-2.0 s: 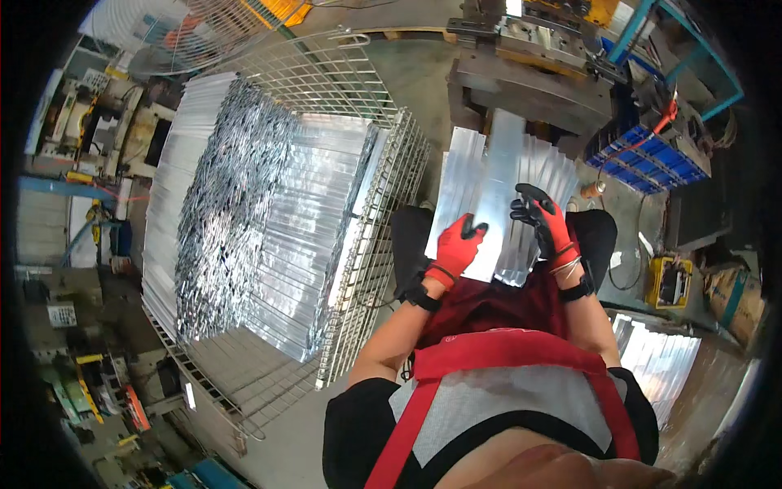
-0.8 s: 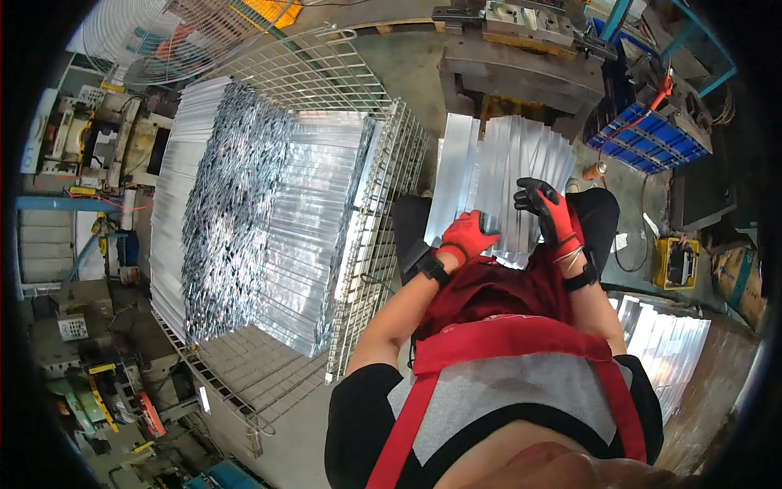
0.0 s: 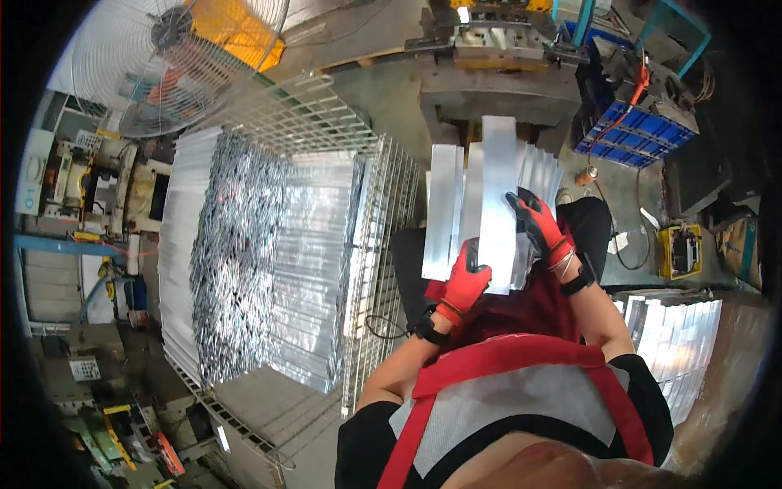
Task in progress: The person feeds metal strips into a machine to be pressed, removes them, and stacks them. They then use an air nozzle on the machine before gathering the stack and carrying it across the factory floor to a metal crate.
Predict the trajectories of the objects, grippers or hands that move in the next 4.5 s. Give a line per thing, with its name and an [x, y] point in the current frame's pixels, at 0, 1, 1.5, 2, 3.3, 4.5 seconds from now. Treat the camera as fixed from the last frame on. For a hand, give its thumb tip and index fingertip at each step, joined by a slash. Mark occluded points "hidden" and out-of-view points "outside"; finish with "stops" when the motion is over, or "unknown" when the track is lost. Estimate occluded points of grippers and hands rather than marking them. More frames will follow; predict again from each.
flat metal strip: [497, 203] [506, 105] [508, 106] [510, 109] [509, 105] [512, 148]
left hand: [487, 266]/[483, 242] [505, 136]/[511, 143] [504, 139]/[511, 143] [501, 149]/[507, 158] [505, 139]/[513, 137] [516, 210]/[541, 204]
right hand: [518, 203]/[513, 193] [509, 88]/[501, 88] [509, 87]/[504, 90] [516, 93]/[508, 92] [521, 89]/[517, 92] [548, 148]/[536, 138]

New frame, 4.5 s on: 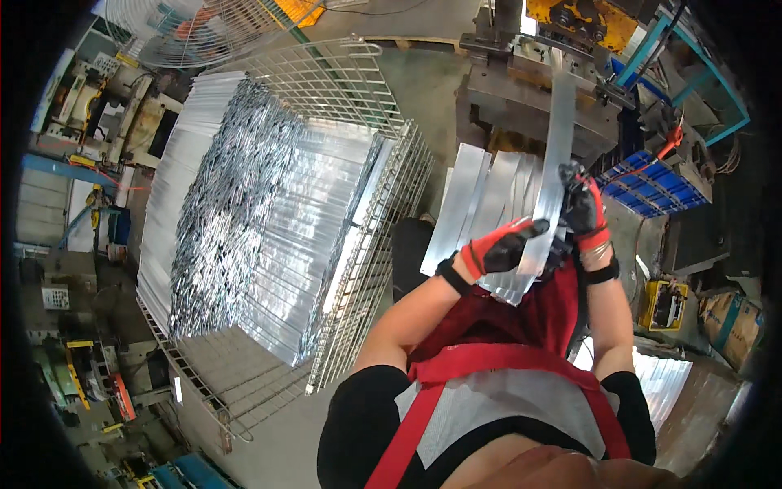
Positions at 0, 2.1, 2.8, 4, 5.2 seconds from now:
flat metal strip: [553, 171] [466, 195] stops
flat metal strip: hidden [553, 184] [551, 128] [549, 138] [558, 128]
left hand: [540, 231]/[563, 231] [529, 226]/[535, 216] [533, 157]/[542, 159] [516, 184]/[513, 188] [538, 161]/[548, 167]
right hand: [578, 179]/[570, 166] [565, 187]/[561, 179] [556, 111]/[556, 119] [558, 137]/[571, 122] [559, 111]/[554, 109]

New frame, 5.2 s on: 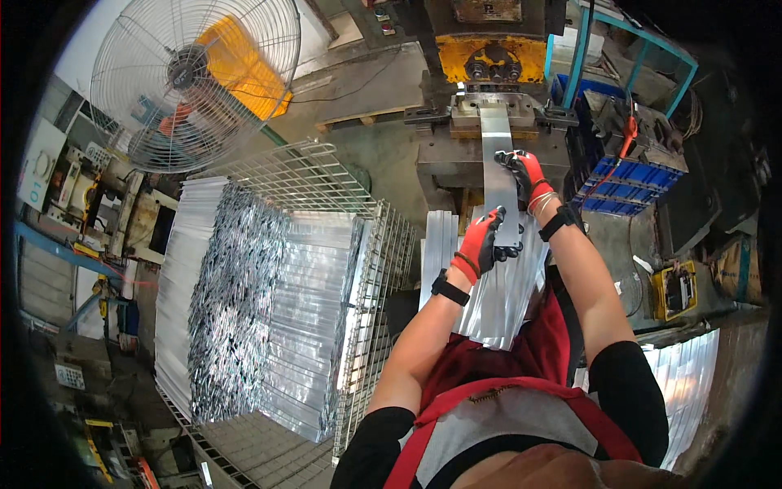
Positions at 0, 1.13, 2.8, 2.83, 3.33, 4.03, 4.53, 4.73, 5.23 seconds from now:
flat metal strip: [499, 176] [503, 254] [432, 266] stops
flat metal strip: hidden hidden [482, 263] [482, 259] [510, 204] [497, 179] [497, 182] [499, 177] [487, 239]
left hand: [492, 212]/[503, 213] [491, 289]/[490, 284] [481, 299]/[479, 283] [481, 296]/[479, 278] [497, 246]/[510, 248] [493, 214]/[501, 217] [496, 215]/[502, 219] [496, 214]/[505, 219] [464, 262]/[458, 239]
right hand: [501, 156]/[496, 156] [519, 238]/[508, 237] [515, 271]/[511, 257] [519, 253]/[513, 243] [519, 187]/[524, 198] [502, 153]/[496, 153] [502, 155]/[496, 156] [501, 155]/[498, 155] [520, 243]/[513, 221]

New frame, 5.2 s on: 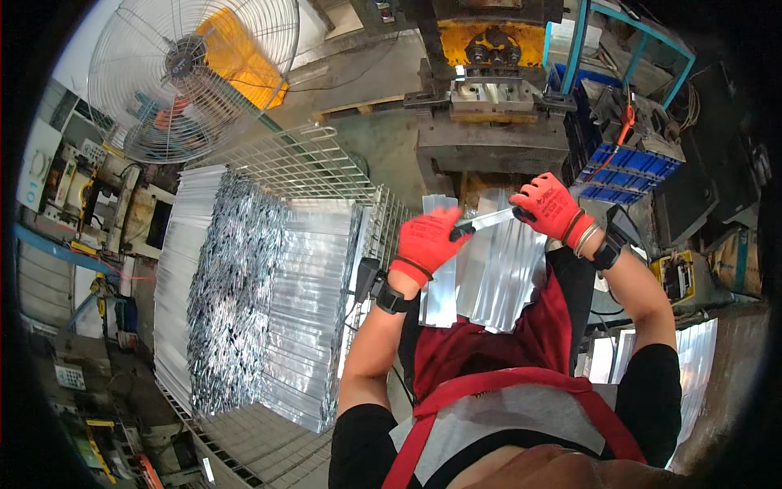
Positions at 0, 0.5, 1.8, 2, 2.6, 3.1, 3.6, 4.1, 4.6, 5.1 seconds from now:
flat metal strip: [491, 220] [503, 166] [506, 158] [511, 192] [441, 256] [440, 247] stops
flat metal strip: hidden hidden hidden hidden hidden hidden hidden [511, 203] [501, 163] [500, 162]
left hand: [469, 242]/[463, 219] [491, 203]/[510, 205] [504, 195]/[515, 196] [499, 253]/[523, 235] [456, 298]/[425, 282] [483, 291]/[467, 279] [477, 283]/[469, 276] [485, 237]/[518, 248] [492, 203]/[505, 200] [494, 193]/[504, 194]
right hand: [524, 225]/[517, 203] [506, 149]/[507, 156] [513, 139]/[506, 141] [542, 182]/[519, 177] [517, 264]/[511, 255] [532, 258]/[524, 251] [530, 254]/[522, 246] [520, 190]/[516, 188] [508, 147]/[514, 155] [505, 142]/[508, 149]

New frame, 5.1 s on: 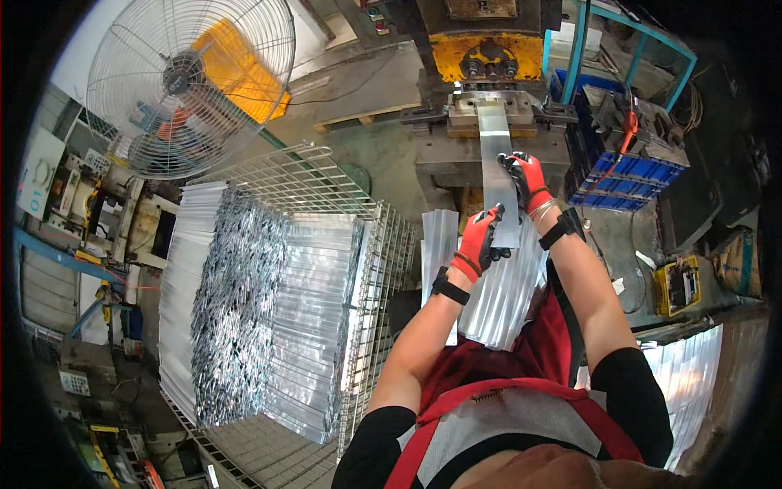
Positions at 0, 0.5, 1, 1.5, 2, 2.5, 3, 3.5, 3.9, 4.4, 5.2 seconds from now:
flat metal strip: [497, 177] [495, 176] [504, 187] [517, 190] [496, 174] [499, 178] [498, 179] [491, 252] [437, 275] [434, 264] [434, 264]
flat metal strip: hidden hidden hidden hidden hidden hidden hidden hidden hidden [489, 272] [510, 222]
left hand: [492, 210]/[502, 210] [491, 213]/[503, 210] [494, 232]/[500, 239] [445, 226]/[415, 202] [494, 217]/[516, 231] [497, 221]/[512, 231] [500, 220]/[516, 229] [489, 280]/[489, 283] [450, 299]/[436, 301] [497, 309]/[475, 294] [496, 275]/[498, 261]
right hand: [502, 156]/[505, 164] [499, 156]/[501, 164] [532, 191]/[542, 140] [524, 188]/[528, 182] [503, 151]/[507, 159] [508, 154]/[504, 156] [506, 159]/[503, 163] [514, 233]/[505, 227] [515, 271]/[506, 267] [534, 269]/[526, 265] [518, 221]/[517, 222]

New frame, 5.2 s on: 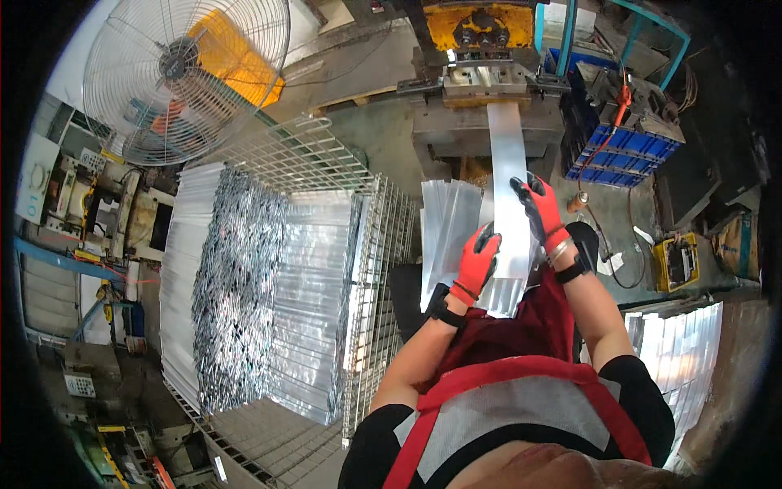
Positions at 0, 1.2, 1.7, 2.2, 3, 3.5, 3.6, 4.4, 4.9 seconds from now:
flat metal strip: [510, 187] [495, 146] [495, 147] [506, 188] [495, 142] [495, 142] [495, 143] [514, 167] [532, 205]
left hand: [497, 238]/[498, 226] [492, 174]/[508, 182] [491, 175]/[508, 186] [471, 239]/[468, 231] [489, 175]/[509, 180] [495, 175]/[505, 180] [493, 175]/[503, 181] [503, 258]/[486, 231] [495, 304]/[491, 279]
right hand: [517, 186]/[516, 187] [499, 126]/[499, 131] [499, 128]/[501, 133] [523, 187]/[515, 150] [499, 121]/[493, 122] [498, 121]/[494, 121] [497, 122]/[495, 123] [510, 186]/[523, 155] [542, 231]/[530, 210]

